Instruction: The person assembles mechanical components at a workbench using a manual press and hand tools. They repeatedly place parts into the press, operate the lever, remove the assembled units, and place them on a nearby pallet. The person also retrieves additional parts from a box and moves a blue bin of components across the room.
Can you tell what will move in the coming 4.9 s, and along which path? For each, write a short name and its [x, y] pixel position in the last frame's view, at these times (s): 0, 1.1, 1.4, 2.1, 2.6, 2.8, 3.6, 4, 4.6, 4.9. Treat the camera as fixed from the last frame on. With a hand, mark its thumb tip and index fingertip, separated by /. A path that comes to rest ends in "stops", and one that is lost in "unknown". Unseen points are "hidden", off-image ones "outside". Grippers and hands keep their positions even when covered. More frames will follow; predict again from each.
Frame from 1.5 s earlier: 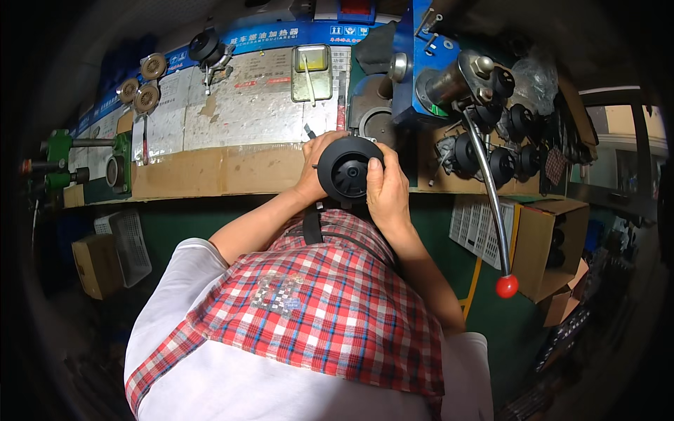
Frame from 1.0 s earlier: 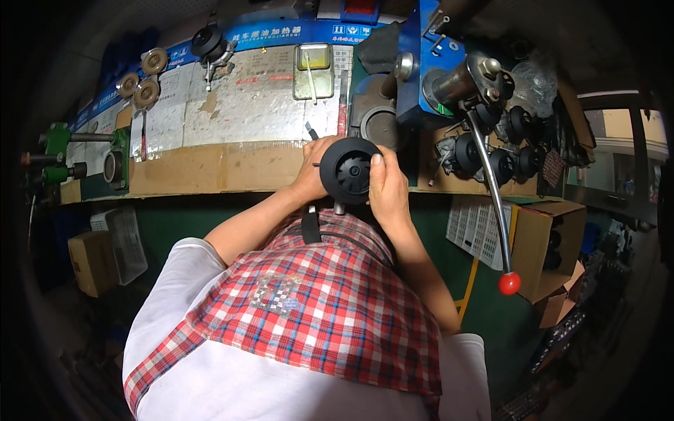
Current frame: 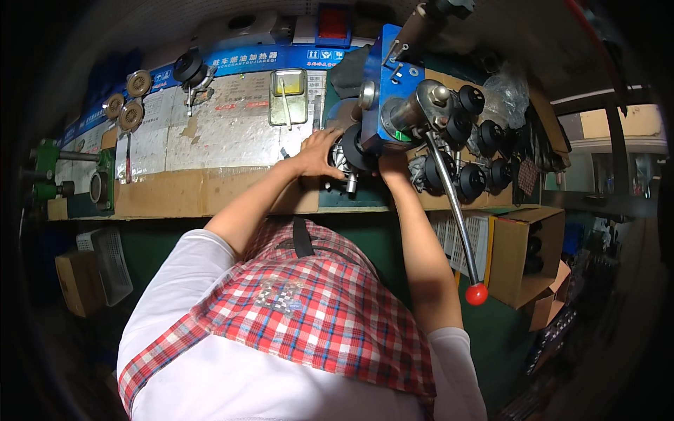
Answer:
blower assembly with black impeller and tan fan: [357, 149] [365, 143] [364, 142] [357, 132] [327, 164] [289, 165] [196, 145] [194, 143] [192, 140] [185, 142]
press lever with red knob: [453, 205] [423, 187] [420, 183] [415, 180] [447, 213] stops
thin metal spacer strip: hidden hidden hidden hidden hidden hidden [213, 142] [211, 135] [266, 130] [233, 136]
left hand: [338, 177]/[339, 130] [369, 161]/[366, 124] [367, 162]/[366, 125] [362, 139]/[349, 135] [318, 162]/[311, 151] [279, 172]/[269, 147] [190, 140]/[208, 120] [194, 135]/[205, 117] [192, 133]/[203, 112] [176, 146]/[199, 120]
right hand: [380, 143]/[377, 144] [418, 216]/[420, 220] [415, 211]/[418, 217] [407, 211]/[408, 210] [392, 205]/[390, 195] [293, 173]/[320, 146] [228, 165]/[207, 152] [206, 198]/[220, 131] [258, 142]/[280, 120] [231, 154]/[253, 124]

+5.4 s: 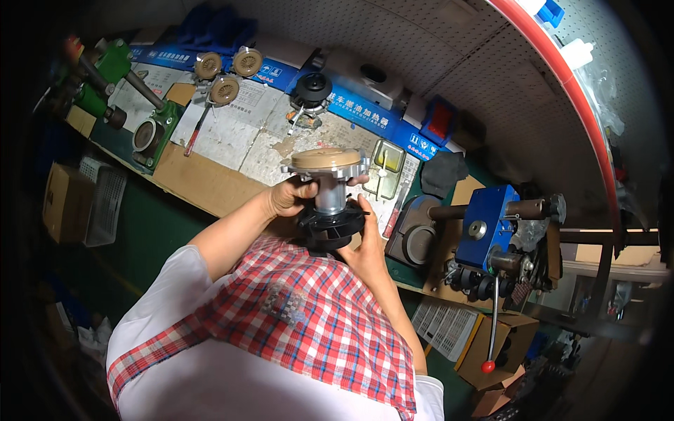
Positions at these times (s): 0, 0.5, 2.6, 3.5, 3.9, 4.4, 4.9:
blower assembly with black impeller and tan fan: [331, 196] [325, 193] [294, 181] [281, 178] [270, 178] [266, 178] [272, 184]
thin metal spacer strip: [364, 213] [359, 206] hidden [306, 184] [309, 195] [324, 207] [318, 186]
left hand: [316, 187]/[354, 163] [323, 208]/[324, 180] [301, 194]/[314, 164] [283, 185]/[299, 165] [270, 169]/[303, 162] [265, 182]/[302, 157] [266, 181]/[306, 161]
right hand: [332, 239]/[360, 197] [356, 210]/[363, 198] [350, 152]/[324, 157] [340, 164]/[313, 182] [293, 227]/[324, 178] [323, 209]/[347, 186] [327, 177]/[336, 161]

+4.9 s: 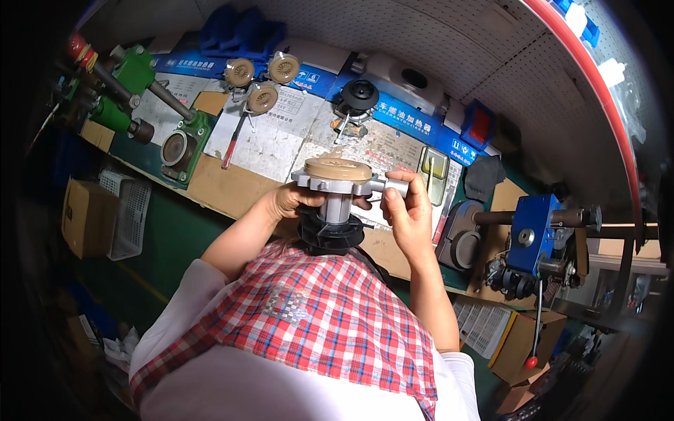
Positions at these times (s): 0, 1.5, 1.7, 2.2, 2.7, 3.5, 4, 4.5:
blower assembly with black impeller and tan fan: [335, 203] [290, 188] [293, 180] [321, 205] [330, 207] [330, 207] [330, 211] [328, 216]
dark gray cloth: [483, 177] [483, 177] [483, 177] [483, 177] [476, 160] [334, 191] [329, 198] [325, 207]
thin metal spacer strip: [376, 200] [349, 205] [348, 200] [451, 197] hidden hidden hidden hidden
left hand: [325, 198]/[360, 174] [253, 201]/[299, 207] [261, 199]/[303, 199] [306, 218]/[312, 209] [257, 210]/[247, 193] [274, 148]/[270, 138] [318, 162]/[319, 178] [317, 167]/[318, 181]
right hand: [386, 192]/[392, 174] [364, 213]/[364, 210] [357, 210]/[358, 207] [451, 199]/[455, 194] [485, 152]/[490, 158] [373, 180]/[378, 171] [351, 166]/[344, 187] [347, 172]/[341, 190]

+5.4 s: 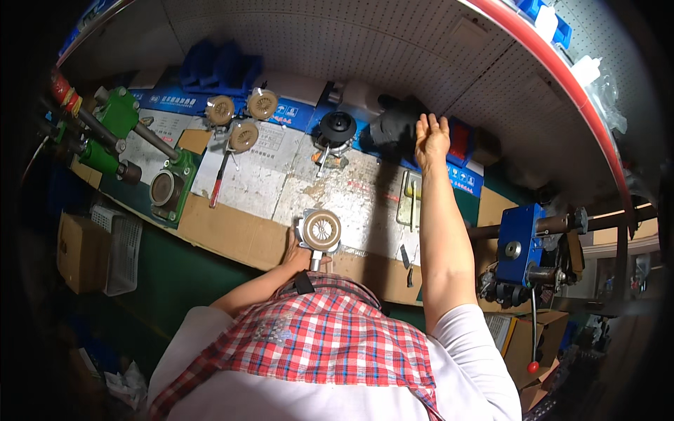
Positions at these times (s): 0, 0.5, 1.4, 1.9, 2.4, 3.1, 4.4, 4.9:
blower assembly with black impeller and tan fan: [320, 232] [333, 211] [395, 260] [453, 345] [499, 315] [440, 393] outside outside
blower assembly with black impeller and tan fan: [336, 132] [336, 132] [336, 132] [316, 129] [387, 274] [494, 319] [434, 418] outside
blower assembly with black impeller and tan fan: hidden hidden hidden [523, 295] [517, 294] [467, 379] outside outside
blower assembly with black impeller and tan fan: hidden hidden hidden [498, 283] [498, 283] [498, 282] [456, 415] outside
left hand: [323, 260]/[317, 233] [335, 226]/[334, 211] [335, 215]/[333, 235] [312, 112]/[306, 121] [377, 255]/[366, 240] [494, 307]/[500, 287] [442, 415]/[452, 409] outside
right hand: [434, 126]/[437, 118] [377, 227]/[383, 203] [410, 263]/[422, 254] [467, 339]/[485, 335] [506, 305]/[512, 294] [441, 389]/[452, 386] outside outside

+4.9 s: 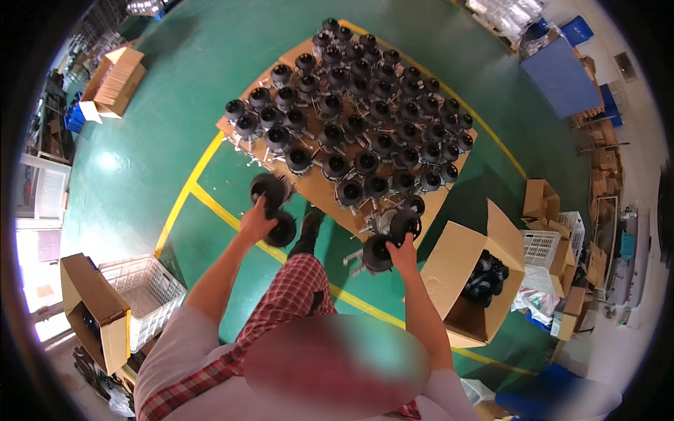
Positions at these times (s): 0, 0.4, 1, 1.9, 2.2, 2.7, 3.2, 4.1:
blower assembly with black impeller and tan fan: [378, 253] [391, 176] [399, 163] hidden hidden hidden hidden hidden
blower assembly with black impeller and tan fan: [278, 228] [358, 157] [361, 162] hidden hidden hidden hidden hidden
blower assembly with black impeller and tan fan: [404, 224] [413, 155] [410, 142] hidden hidden hidden hidden hidden
blower assembly with black impeller and tan fan: [270, 193] [354, 130] [370, 133] hidden hidden hidden hidden hidden
left hand: [274, 223]/[264, 200] [355, 156]/[351, 141] [351, 163]/[351, 137] outside/[324, 420] outside outside outside [177, 387]/[177, 385]
right hand: [387, 245]/[405, 235] [398, 171]/[416, 165] [404, 188]/[409, 172] [334, 236]/[333, 231] [215, 353]/[211, 349] [241, 406]/[239, 401] [212, 374]/[210, 368] [101, 350]/[100, 347]

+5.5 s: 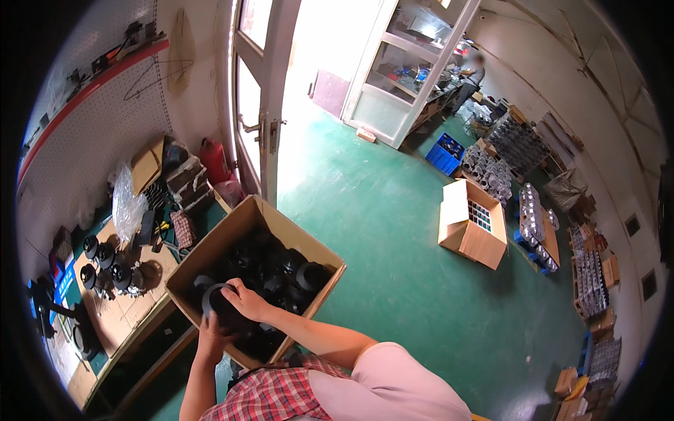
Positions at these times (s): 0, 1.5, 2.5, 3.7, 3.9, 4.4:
black plastic impeller: [219, 300] [166, 379] hidden hidden hidden hidden
left hand: [210, 316]/[208, 304] [158, 390]/[167, 367] unknown
right hand: [221, 296]/[224, 287] [268, 303]/[246, 281] unknown

